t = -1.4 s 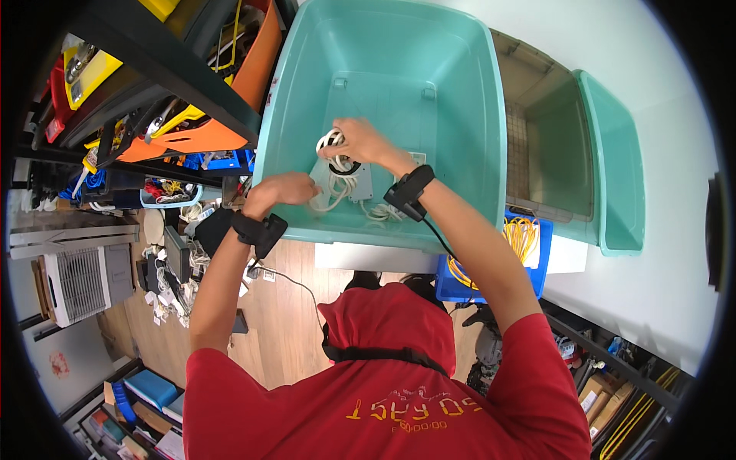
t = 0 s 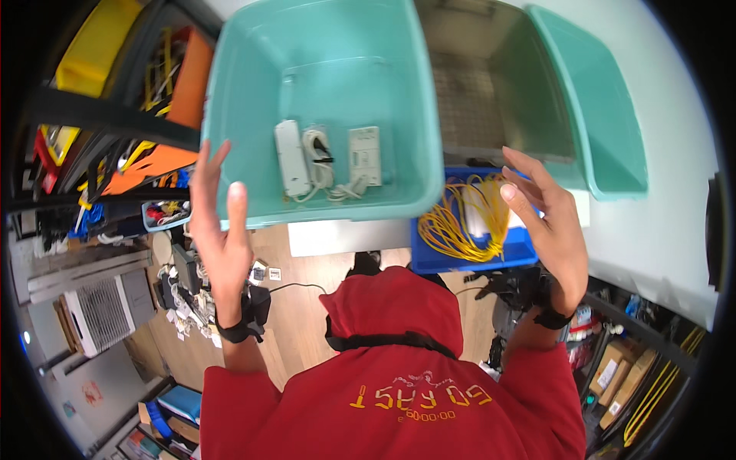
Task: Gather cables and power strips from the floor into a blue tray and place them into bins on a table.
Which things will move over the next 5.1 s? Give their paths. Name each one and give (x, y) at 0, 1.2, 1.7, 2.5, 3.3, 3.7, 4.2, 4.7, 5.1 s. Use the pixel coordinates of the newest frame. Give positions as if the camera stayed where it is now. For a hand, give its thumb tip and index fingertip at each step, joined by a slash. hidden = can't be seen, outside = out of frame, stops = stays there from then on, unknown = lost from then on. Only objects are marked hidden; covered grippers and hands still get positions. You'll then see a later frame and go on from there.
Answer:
yellow cable bundle: (463, 223) (440, 213) (452, 214) (509, 300) (528, 257) (570, 286) (567, 256) (574, 259) (570, 296)
left hand: (238, 184)/(208, 144) (449, 260)/(443, 247) (455, 252)/(449, 258) (490, 308)/(493, 292) (475, 280)/(479, 249) (498, 369)/(501, 369) (511, 372)/(512, 374) (500, 367)/(496, 365) (479, 334)/(458, 301)
right hand: (502, 188)/(507, 154) (469, 237)/(477, 232) (482, 232)/(473, 228) (533, 359)/(520, 330) (566, 307)/(566, 292) (581, 309)/(578, 297) (560, 285)/(573, 261) (562, 281)/(575, 265) (581, 309)/(582, 297)

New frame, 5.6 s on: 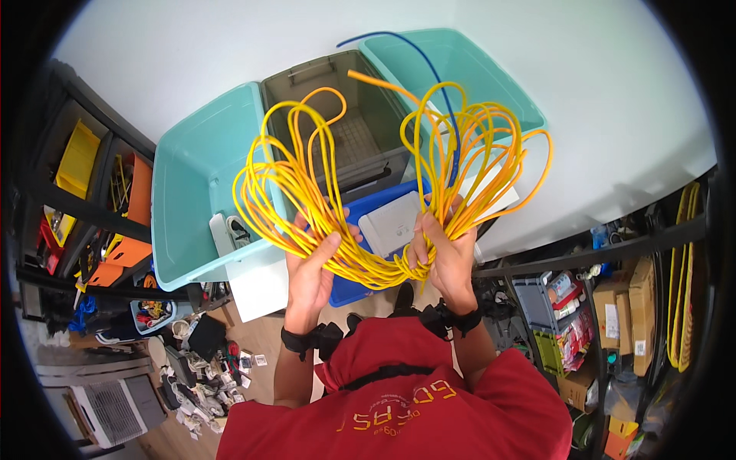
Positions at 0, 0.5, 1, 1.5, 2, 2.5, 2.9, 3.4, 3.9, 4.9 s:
yellow cable bundle: (385, 201) (389, 186) (361, 116) (324, 125) (341, 162) (341, 154) stops
white router: (393, 224) (393, 224) (393, 224) (393, 224) (393, 224) (393, 224) (393, 224) (393, 226) (386, 226) (386, 249)
left hand: (335, 234)/(322, 203) (378, 225)/(360, 210) (314, 145)/(322, 148) (358, 174)/(343, 161) (360, 182)/(345, 158) (350, 181)/(331, 157) (362, 235)/(349, 231) (381, 236)/(367, 241) (374, 234)/(359, 233) (372, 267)/(353, 249)
right hand: (426, 215)/(428, 196) (427, 187)/(424, 187) (378, 98)/(378, 102) (326, 112)/(328, 114) (345, 147)/(358, 156) (335, 126)/(340, 133) (415, 157)/(410, 154) (410, 227)/(419, 212) (403, 225)/(420, 215) (418, 242)/(418, 230)

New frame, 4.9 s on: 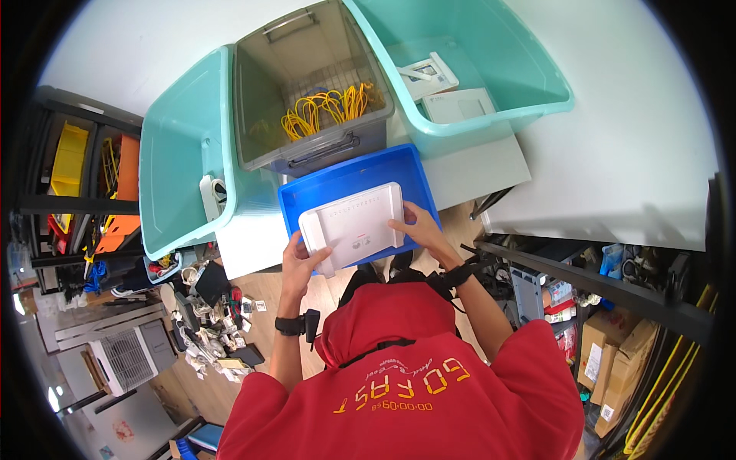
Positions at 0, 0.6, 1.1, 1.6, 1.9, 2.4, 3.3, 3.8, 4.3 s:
white router: (352, 227) (318, 251) (289, 305) (290, 311) (294, 291) (325, 267) (491, 39) (465, 79) (465, 107)
left hand: (328, 250)/(314, 227) (286, 293)/(265, 265) (239, 317)/(227, 311) (236, 322)/(227, 317) (247, 306)/(217, 279) (274, 273)/(277, 255) (403, 112)/(407, 107) (430, 123)/(419, 100) (434, 129)/(424, 105)
right hand: (389, 222)/(396, 205) (361, 244)/(378, 213) (347, 289)/(368, 232) (357, 304)/(365, 246) (363, 280)/(376, 248) (391, 281)/(403, 239) (537, 43)/(531, 52) (478, 69)/(482, 74) (506, 109)/(486, 99)

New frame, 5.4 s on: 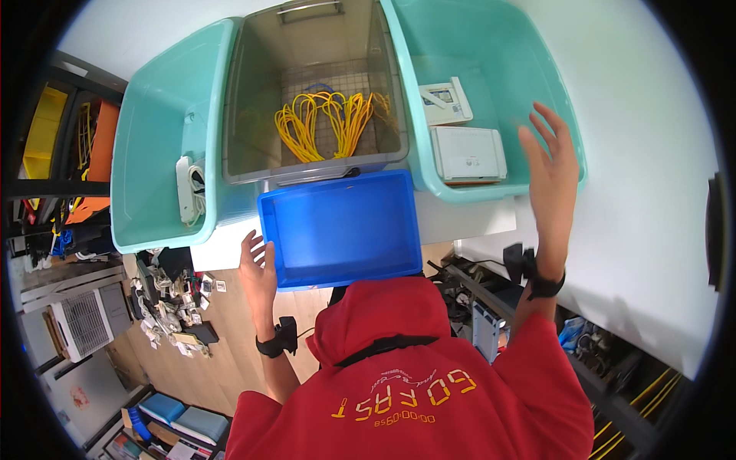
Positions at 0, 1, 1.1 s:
left hand: (272, 243)/(256, 231) (286, 257)/(283, 253) (287, 256)/(285, 252)
right hand: (520, 131)/(530, 108) (411, 248)/(425, 237) (412, 247)/(426, 237)

